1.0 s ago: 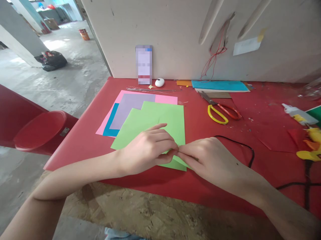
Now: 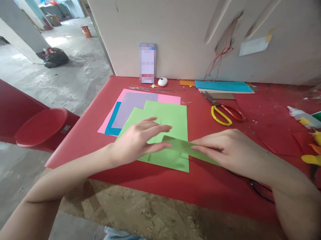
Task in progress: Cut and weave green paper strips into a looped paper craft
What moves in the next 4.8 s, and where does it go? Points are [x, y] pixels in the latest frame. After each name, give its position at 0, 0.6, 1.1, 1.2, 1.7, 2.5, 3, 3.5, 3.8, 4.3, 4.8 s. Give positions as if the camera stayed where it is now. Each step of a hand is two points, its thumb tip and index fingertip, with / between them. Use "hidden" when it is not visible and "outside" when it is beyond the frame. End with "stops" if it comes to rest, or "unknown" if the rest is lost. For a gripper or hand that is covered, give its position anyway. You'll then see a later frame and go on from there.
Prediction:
folded green paper sheet: [190, 149] [176, 147] [180, 148] [180, 145] [175, 144] [166, 147] [161, 154] [167, 148] [167, 147] [160, 149] [166, 141]
left hand: [166, 141]/[167, 134] [176, 146]/[167, 148] [166, 135]/[159, 141] [164, 132]/[160, 136] [166, 138]/[163, 146] [160, 142]/[153, 153] [165, 148]/[158, 155] [169, 146]/[156, 152] [172, 143]/[155, 151] [172, 146]/[147, 148] [169, 141]/[168, 137]
right hand: [195, 146]/[193, 151] [181, 142]/[177, 149] [197, 140]/[199, 147] [197, 139]/[197, 146] [183, 139]/[178, 147] [178, 144]/[171, 150] [191, 151]/[187, 157] [176, 144]/[172, 149] [176, 143]/[171, 150] [191, 141]/[188, 149] [180, 142]/[174, 148]

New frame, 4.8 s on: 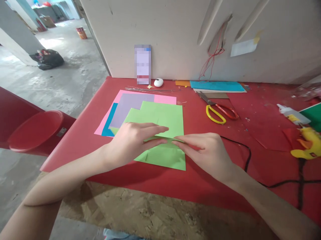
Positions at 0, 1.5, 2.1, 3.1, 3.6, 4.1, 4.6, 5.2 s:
folded green paper sheet: [163, 140] [174, 141] [173, 124] [186, 142] [187, 137] [166, 121] [168, 146] [172, 143]
left hand: [166, 141]/[164, 136] [146, 125]/[148, 130] [170, 128]/[172, 129] [166, 152]/[186, 136] [171, 158]/[177, 117] [163, 129]/[162, 120] [153, 141]/[152, 152] [160, 139]/[141, 139]
right hand: [176, 141]/[171, 147] [195, 143]/[190, 152] [176, 124]/[175, 113] [185, 117]/[165, 135] [254, 108]/[175, 127] [191, 125]/[199, 106] [181, 145]/[173, 148] [204, 131]/[200, 133]

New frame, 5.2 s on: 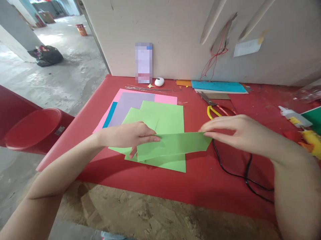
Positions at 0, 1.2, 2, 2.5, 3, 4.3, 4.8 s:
folded green paper sheet: [173, 145] [178, 154] [198, 149] [181, 143] [180, 149] [160, 139] [168, 141]
left hand: [160, 140]/[141, 140] [173, 144]/[172, 146] [160, 125]/[163, 129] [172, 139]/[164, 144] [174, 144]/[163, 152] [151, 135]/[138, 141] unknown
right hand: [206, 133]/[202, 135] [178, 145]/[184, 159] unknown

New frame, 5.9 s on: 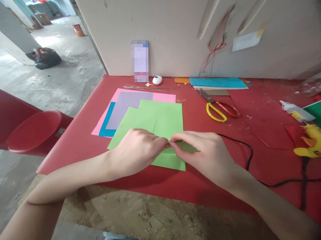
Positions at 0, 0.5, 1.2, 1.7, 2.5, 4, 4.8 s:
folded green paper sheet: [170, 146] [168, 139] [168, 145] [170, 146] [175, 142] [171, 135] [182, 126]
left hand: [168, 144]/[157, 148] [161, 137]/[155, 140] [163, 139]/[163, 144] [164, 139]/[163, 146] [163, 136]/[163, 143] [160, 130]/[159, 124] [167, 125]/[173, 115]
right hand: [178, 139]/[172, 146] [186, 133]/[181, 143] [178, 143]/[173, 144] [179, 140]/[176, 147] [180, 136]/[175, 137] [189, 128]/[184, 133] [178, 133]/[173, 105]

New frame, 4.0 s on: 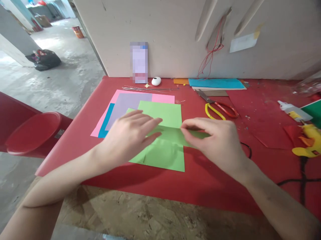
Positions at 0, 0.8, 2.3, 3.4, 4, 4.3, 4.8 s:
folded green paper sheet: [170, 136] [180, 127] [174, 109] [190, 136] [145, 111] [148, 110] [137, 96]
scissors with red and yellow handles: [213, 105] [213, 105] [213, 105] [213, 105] [213, 105] [212, 104] [217, 92]
left hand: [159, 131]/[158, 125] [165, 126]/[172, 116] [166, 130]/[168, 94] [155, 130]/[153, 135] [166, 129]/[164, 146] [159, 117]/[151, 137] [135, 90]/[145, 105]
right hand: [188, 128]/[183, 134] [176, 134]/[172, 106] [182, 128]/[176, 122] [219, 120]/[218, 120] [189, 110]/[183, 114] [213, 108]/[212, 100] [210, 94]/[208, 91]

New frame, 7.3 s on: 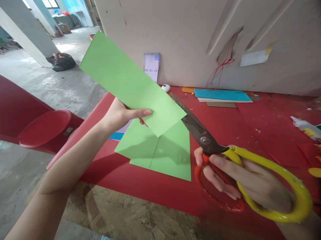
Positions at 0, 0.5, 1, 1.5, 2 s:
folded green paper sheet: [133, 83] [135, 62] [152, 85] [141, 82] [143, 83]
scissors with red and yellow handles: [216, 150] [227, 148] [223, 121] [211, 146] [211, 145]
left hand: [152, 112]/[153, 98] [143, 92]/[143, 94] [152, 101]/[153, 99] [144, 92]/[145, 96] [149, 95]/[150, 96]
right hand: [206, 153]/[200, 177] [221, 155]/[206, 161] [213, 123]/[219, 124] [205, 166]/[194, 174] [207, 166]/[189, 161]

